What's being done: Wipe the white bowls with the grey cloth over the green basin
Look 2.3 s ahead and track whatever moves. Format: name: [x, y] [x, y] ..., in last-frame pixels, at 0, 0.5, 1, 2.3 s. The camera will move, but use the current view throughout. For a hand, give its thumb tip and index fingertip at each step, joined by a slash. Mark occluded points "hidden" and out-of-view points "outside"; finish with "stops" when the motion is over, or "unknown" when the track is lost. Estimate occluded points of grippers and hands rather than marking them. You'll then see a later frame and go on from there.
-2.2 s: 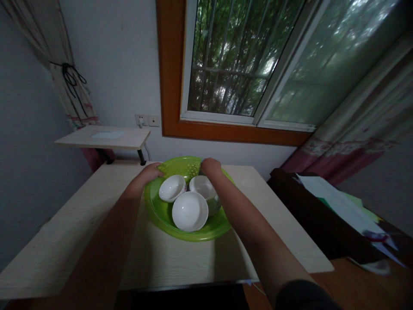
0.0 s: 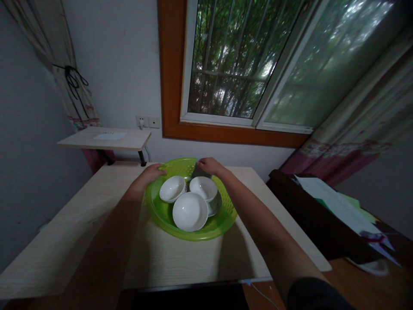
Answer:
green plastic basin: [192, 199] [192, 198] [192, 197] [193, 185]
grey cloth: [200, 171] [203, 171] [224, 185] [225, 186]
right hand: [198, 164]/[199, 168] [201, 177]/[201, 176] [218, 202]/[221, 204] [225, 192]/[225, 200]

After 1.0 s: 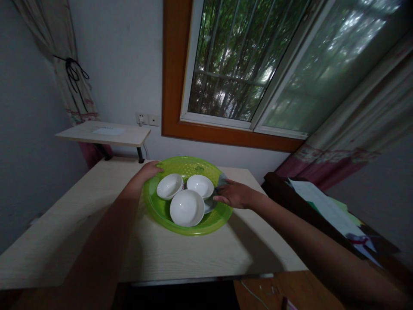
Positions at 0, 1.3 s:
green plastic basin: [188, 195] [190, 183]
right hand: [214, 200]/[217, 202] [221, 191]/[221, 199]

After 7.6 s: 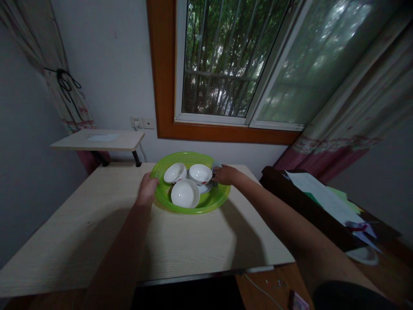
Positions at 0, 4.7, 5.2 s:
grey cloth: [216, 171] [229, 190] [225, 180]
right hand: [213, 180]/[214, 181] [202, 207]/[217, 212] unknown

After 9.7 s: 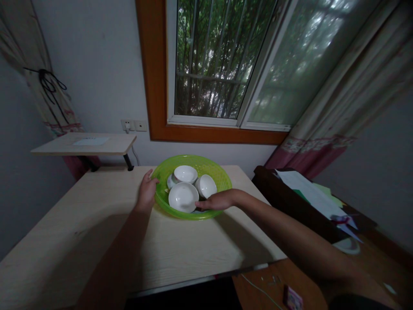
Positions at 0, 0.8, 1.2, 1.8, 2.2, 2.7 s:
grey cloth: hidden [205, 170] [216, 172] [218, 180] [207, 170] [218, 176]

